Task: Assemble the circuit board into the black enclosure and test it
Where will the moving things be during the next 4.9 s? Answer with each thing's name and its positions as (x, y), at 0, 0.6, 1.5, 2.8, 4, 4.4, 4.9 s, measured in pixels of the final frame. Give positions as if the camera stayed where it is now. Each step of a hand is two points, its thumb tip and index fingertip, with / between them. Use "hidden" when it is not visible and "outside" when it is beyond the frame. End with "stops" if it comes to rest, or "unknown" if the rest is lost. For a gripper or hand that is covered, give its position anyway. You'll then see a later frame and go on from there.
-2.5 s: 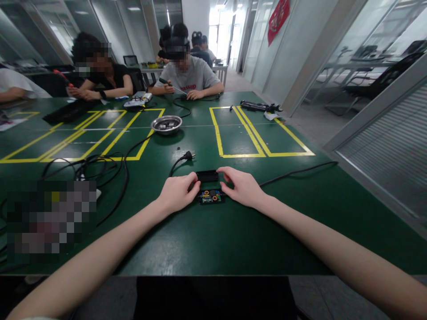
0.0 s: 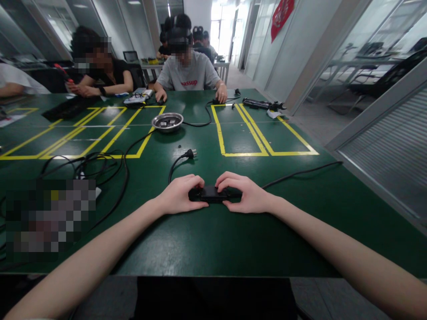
black hollow enclosure cover: (213, 193) (212, 192) (215, 192) (210, 192) (293, 143) (285, 139) (296, 139)
left hand: (206, 204)/(202, 192) (209, 203)/(210, 189) (213, 201)/(209, 190) (213, 197)/(209, 190) (211, 197)/(217, 186) stops
right hand: (226, 202)/(219, 196) (223, 198)/(212, 188) (216, 200)/(213, 188) (215, 200)/(205, 181) (284, 146)/(294, 139) (279, 147)/(287, 130) unknown

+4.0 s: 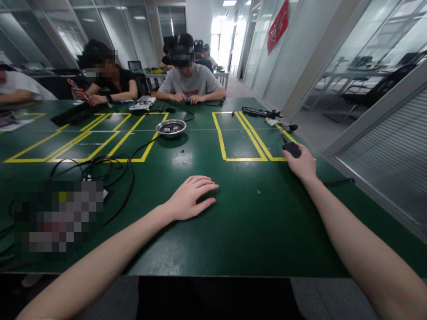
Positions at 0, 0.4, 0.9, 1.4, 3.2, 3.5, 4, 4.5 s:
circuit board with power cord: hidden hidden hidden (285, 155) hidden (275, 156) (220, 208) (221, 201)
black hollow enclosure cover: (292, 149) (284, 145) (294, 145) (305, 146) hidden hidden (216, 193) (213, 183)
black flat enclosure base: hidden hidden hidden (282, 157) hidden (267, 158) (219, 224) (221, 219)
left hand: (214, 200)/(220, 189) (214, 201)/(220, 190) (214, 202)/(220, 190) (213, 201)/(220, 192) (214, 203)/(216, 200) (213, 203)/(216, 200) (215, 221)/(206, 206) (213, 212)/(210, 186)
right hand: (283, 152)/(292, 145) (278, 152)/(285, 137) unknown

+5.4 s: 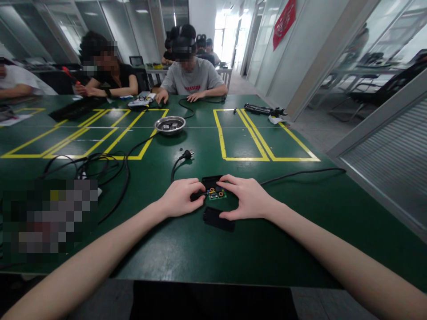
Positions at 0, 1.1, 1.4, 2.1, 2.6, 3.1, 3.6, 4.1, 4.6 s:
circuit board with power cord: (216, 194) (216, 191) (216, 191) (216, 187) (215, 203) (216, 194) stops
black flat enclosure base: (220, 220) (220, 216) (219, 210) (218, 206) (218, 206) (217, 200) stops
left hand: (202, 197)/(203, 195) (209, 197)/(209, 189) (209, 197)/(208, 189) (202, 187)/(204, 184) (197, 198)/(195, 203) (201, 195)/(200, 196) (203, 196)/(201, 200) (204, 199)/(203, 199) (210, 203)/(203, 198)
right hand: (218, 214)/(215, 187) (220, 210)/(217, 188) (218, 201)/(216, 184) (229, 182)/(226, 182) (231, 197)/(229, 201) (230, 190)/(233, 195) (226, 186)/(227, 190) (224, 186)/(226, 191) (223, 187)/(222, 190)

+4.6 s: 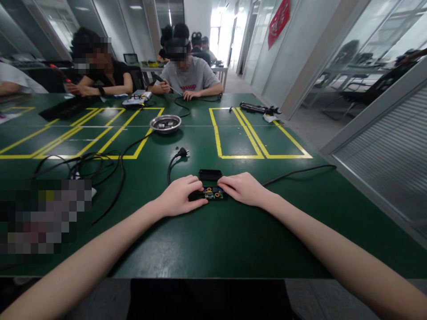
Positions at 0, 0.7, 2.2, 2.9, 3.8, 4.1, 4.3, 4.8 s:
black hollow enclosure cover: (210, 175) (210, 175) (213, 193) (216, 188) (218, 187) (219, 193) (220, 196) (217, 197)
left hand: (206, 201)/(199, 196) (207, 203)/(205, 175) (207, 205)/(208, 192) (200, 199)/(204, 190) (203, 198)/(203, 197) (205, 199)/(203, 197) (205, 200)/(205, 195) (211, 205)/(213, 196)
right hand: (219, 185)/(218, 188) (220, 181)/(215, 180) (224, 202)/(223, 197) (227, 198)/(224, 190) (226, 196)/(224, 187) (229, 202)/(225, 193) (230, 205)/(222, 197) (224, 207)/(217, 196)

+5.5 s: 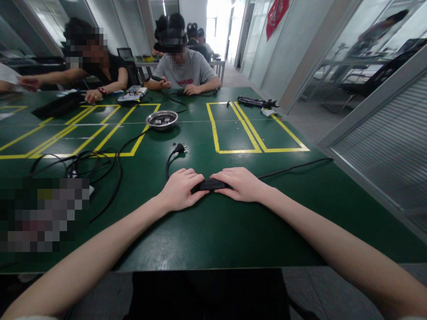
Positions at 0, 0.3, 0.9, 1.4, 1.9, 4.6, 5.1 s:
circuit board with power cord: hidden hidden hidden hidden hidden (299, 142) (272, 147)
black hollow enclosure cover: (211, 184) (212, 184) (207, 182) (209, 184) (201, 180) hidden hidden
black flat enclosure base: (211, 190) (212, 190) (207, 189) (209, 190) hidden (282, 149) (263, 149)
left hand: (208, 191)/(202, 187) (209, 192)/(208, 181) (208, 190)/(206, 179) (208, 191)/(204, 182) (203, 181)/(205, 169) (202, 187)/(206, 187) (202, 188)/(206, 189)
right hand: (215, 190)/(210, 182) (213, 191)/(210, 182) (212, 191)/(206, 177) (212, 190)/(207, 178) (213, 186)/(201, 171) (289, 145)/(296, 140) (266, 151)/(269, 148)

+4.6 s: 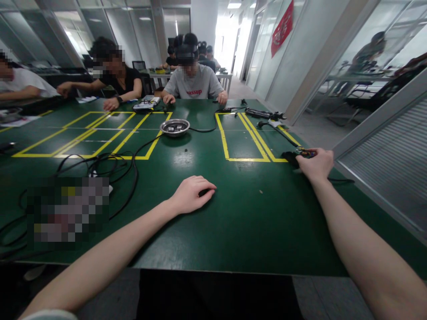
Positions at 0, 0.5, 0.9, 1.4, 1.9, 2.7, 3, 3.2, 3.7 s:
circuit board with power cord: (308, 153) (281, 157) (219, 197) (220, 193) (218, 193) (215, 188) stops
black hollow enclosure cover: hidden hidden (207, 194) (209, 190) (216, 180) (214, 175) stops
black flat enclosure base: (291, 159) (271, 159) (223, 207) (221, 208) (221, 208) (217, 200) (218, 201) stops
left hand: (213, 192)/(217, 193) (213, 193)/(216, 194) (217, 202)/(218, 191) (218, 214)/(221, 187) (214, 205)/(220, 187) (208, 189)/(207, 186) (208, 190)/(209, 186) (209, 194)/(209, 186) (210, 192)/(209, 186)
right hand: (298, 155)/(304, 151) (274, 160)/(277, 158) (221, 203)/(215, 195) (223, 198)/(220, 190) (220, 198)/(215, 189) (226, 196)/(219, 186) (226, 198)/(216, 184) (225, 199)/(215, 183) (223, 198)/(214, 180)

